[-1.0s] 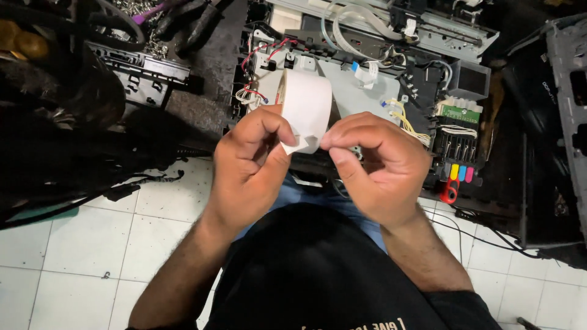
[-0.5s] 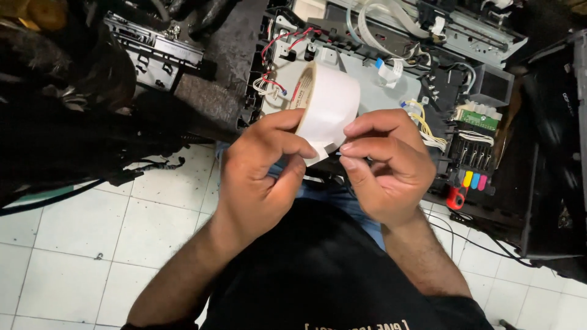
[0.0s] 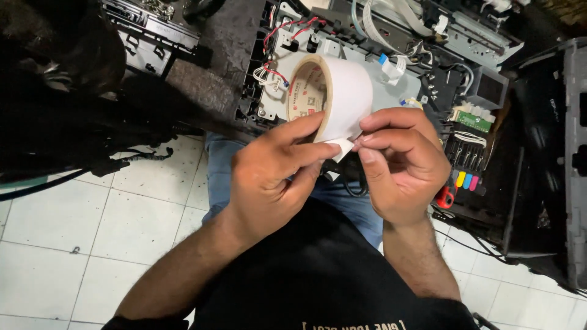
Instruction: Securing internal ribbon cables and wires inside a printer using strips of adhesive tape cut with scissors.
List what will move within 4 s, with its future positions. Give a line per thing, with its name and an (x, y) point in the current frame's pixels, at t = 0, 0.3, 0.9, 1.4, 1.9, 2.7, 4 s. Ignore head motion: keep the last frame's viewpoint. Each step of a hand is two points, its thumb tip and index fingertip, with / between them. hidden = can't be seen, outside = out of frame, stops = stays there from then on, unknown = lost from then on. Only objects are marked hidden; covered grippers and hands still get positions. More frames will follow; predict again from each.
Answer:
roll of white tape: (330, 99) (322, 91) (303, 87) (318, 94) (327, 104) (299, 127) (316, 116)
left hand: (314, 151)/(335, 149) (320, 148)/(336, 132) (279, 125)/(284, 131) (306, 163)/(308, 153) (303, 132)/(298, 151) (293, 144)/(300, 145) (286, 126)/(294, 136)
right hand: (364, 145)/(365, 143) (372, 137)/(373, 136) (341, 125)/(341, 122) (331, 130)/(335, 129) (323, 150)/(329, 147) (306, 149)/(309, 149) (289, 143)/(292, 144)

